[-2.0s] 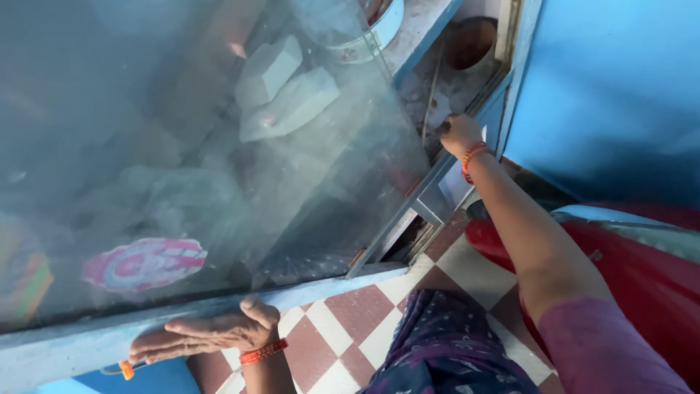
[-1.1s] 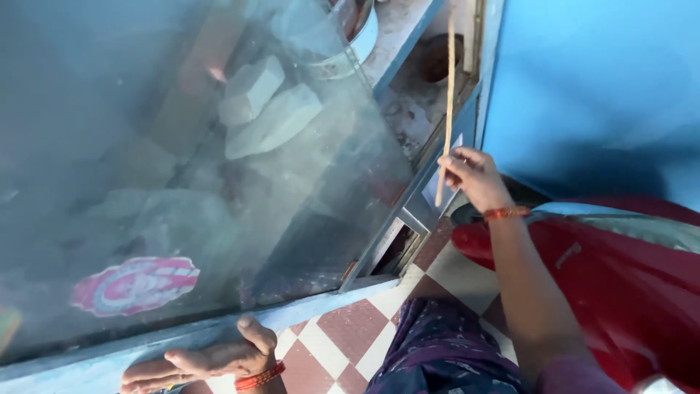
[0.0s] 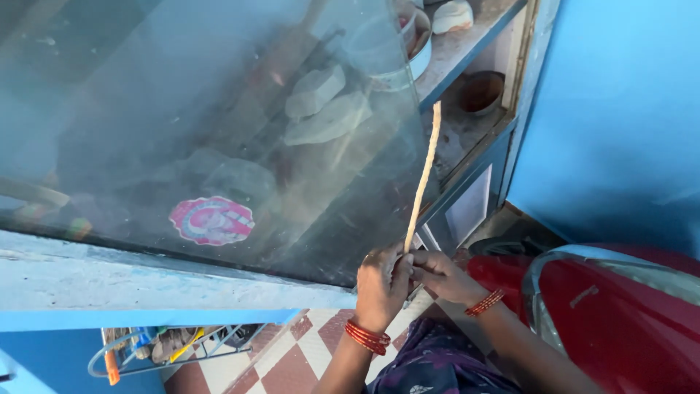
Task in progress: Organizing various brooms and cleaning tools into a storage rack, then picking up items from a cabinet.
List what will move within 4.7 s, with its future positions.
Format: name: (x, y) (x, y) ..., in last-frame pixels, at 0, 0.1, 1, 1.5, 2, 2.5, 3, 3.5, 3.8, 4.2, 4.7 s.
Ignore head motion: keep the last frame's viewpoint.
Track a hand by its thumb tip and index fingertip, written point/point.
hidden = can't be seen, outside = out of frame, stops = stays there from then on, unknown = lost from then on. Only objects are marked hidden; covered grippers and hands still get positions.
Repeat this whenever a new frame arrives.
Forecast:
thin pale wooden stick: (423, 184) (422, 185) (432, 205) (369, 280) (376, 278) (400, 285) (395, 290) (398, 291) (398, 290) (394, 291) (403, 289)
small brown clay pot: (480, 92) (480, 92) (480, 92) (484, 87) (453, 94) (440, 109) stops
tangled red wire bundle: hidden hidden hidden hidden hidden hidden hidden hidden hidden (463, 125) (445, 139)
left hand: (407, 259)/(408, 244) (407, 259)/(407, 246) (389, 261)/(385, 255) (335, 325)/(330, 319) (342, 319)/(338, 314) (363, 314)/(359, 308) (360, 324)/(355, 320) (363, 326)/(359, 322) (362, 325)/(358, 321) (358, 328)/(354, 324) (366, 320)/(362, 313)
right hand: (410, 271)/(400, 272) (409, 271)/(399, 272) (423, 246)/(415, 241) (483, 121)/(490, 95) (455, 125)/(454, 113) (409, 180)/(409, 176) (400, 180)/(397, 182) (401, 169)/(395, 178) (410, 166)/(404, 178) (473, 113)/(470, 109) (461, 128)/(463, 113)

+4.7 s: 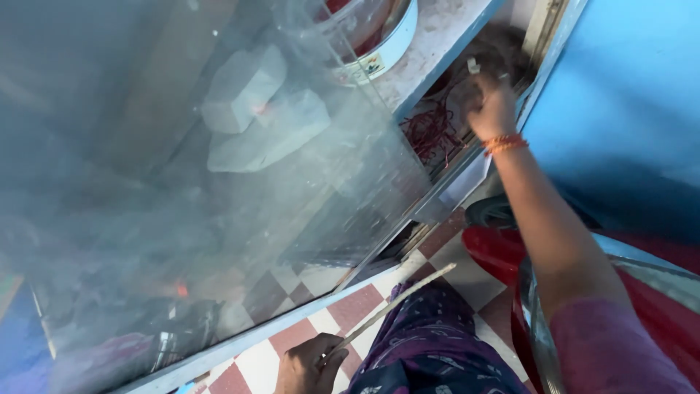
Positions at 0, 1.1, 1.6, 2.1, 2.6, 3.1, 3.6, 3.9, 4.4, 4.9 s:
thin pale wooden stick: (385, 310) (387, 313) (380, 315) (386, 315) (388, 310) (399, 304) (395, 325) (372, 338) (354, 351) (372, 346)
thin greyish wooden stick: hidden hidden hidden (413, 129) (486, 56) (500, 114) hidden hidden hidden hidden
tangled red wire bundle: (440, 118) (496, 27) (476, 48) (476, 48) (476, 48) (476, 48) (476, 48) hidden hidden hidden
left hand: (343, 350)/(339, 339) (343, 352)/(339, 341) (341, 353)/(337, 344) (346, 355)/(342, 346) (344, 345)/(340, 337) (349, 340)/(344, 334) (346, 365)/(342, 358) (330, 387)/(325, 380) outside outside
right hand: (461, 99)/(465, 80) (446, 50)/(464, 28) (376, 133)/(389, 132) (416, 105)/(414, 113) (458, 105)/(449, 107) (484, 145)/(484, 142) (453, 128)/(445, 122) (378, 120)/(370, 105) (350, 117)/(346, 106) (445, 118)/(438, 116)

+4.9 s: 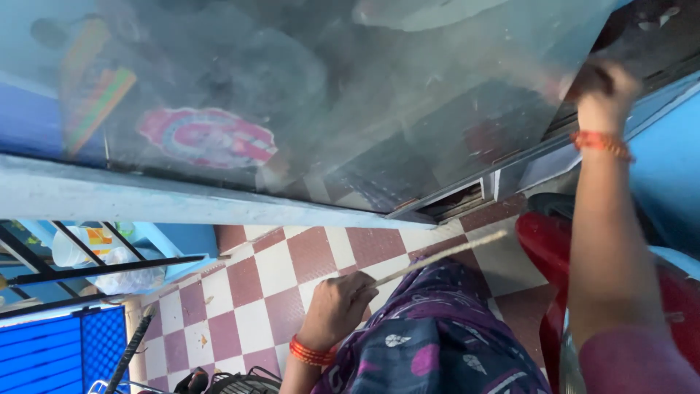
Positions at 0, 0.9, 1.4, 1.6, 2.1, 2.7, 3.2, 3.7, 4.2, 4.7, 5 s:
thin pale wooden stick: (429, 260) (396, 270) (352, 258) (350, 256) (348, 260) (335, 276) (331, 277) (336, 280) (338, 285) (335, 283) (332, 293)
sliding glass door with pink sticker: (306, 88) (306, 88) (330, 97) (336, 92) (390, 85) (404, 122) stops
left hand: (375, 292)/(370, 288) (336, 302)/(334, 296) (302, 293)/(297, 290) (304, 291)/(299, 288) (301, 297)/(296, 296) (293, 305)/(288, 304) (286, 308)/(281, 306) (291, 309)/(285, 308) (299, 308)/(293, 306) (292, 310)/(286, 309) (293, 319)/(287, 318)
right hand: (589, 66)/(581, 62) (454, 176)/(443, 185) (566, 120)/(586, 105) (556, 115)/(566, 100) (633, 84)/(634, 73) (412, 200)/(410, 200) (440, 167)/(439, 173) (405, 179)/(397, 190) (414, 181)/(412, 189) (413, 176)/(409, 188) (430, 180)/(425, 190)

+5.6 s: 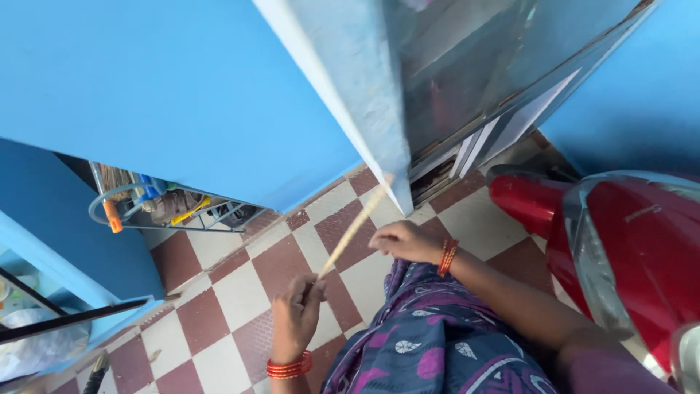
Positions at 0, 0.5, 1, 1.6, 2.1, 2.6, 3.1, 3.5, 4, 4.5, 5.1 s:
thin pale wooden stick: (350, 233) (205, 274) (165, 263) (89, 281) (56, 335) (19, 377) outside outside outside outside outside
grass broom with black handle: (95, 379) (95, 379) (95, 379) (95, 379) outside outside outside stops
left hand: (322, 284)/(320, 283) (211, 327)/(219, 320) (160, 364)/(164, 354) (89, 386)/(92, 379) outside outside outside outside outside outside outside
right hand: (375, 244)/(374, 248) (252, 347)/(247, 343) (181, 324)/(181, 329) (111, 303)/(113, 304) (40, 327)/(41, 323) outside outside outside outside outside outside

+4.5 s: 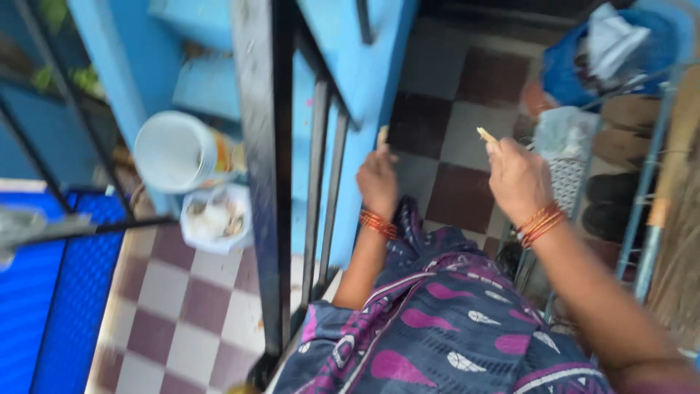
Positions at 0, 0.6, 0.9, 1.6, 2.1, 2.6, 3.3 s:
thin pale wooden stick: (489, 139) (499, 103) (588, 54) outside outside hidden hidden
left hand: (402, 153)/(400, 166) (528, 53)/(543, 58) (600, 3)/outside outside outside outside outside
right hand: (479, 161)/(490, 170) (531, 70)/(529, 70) (629, 7)/(627, 6) outside outside (604, 260)/(587, 269) outside

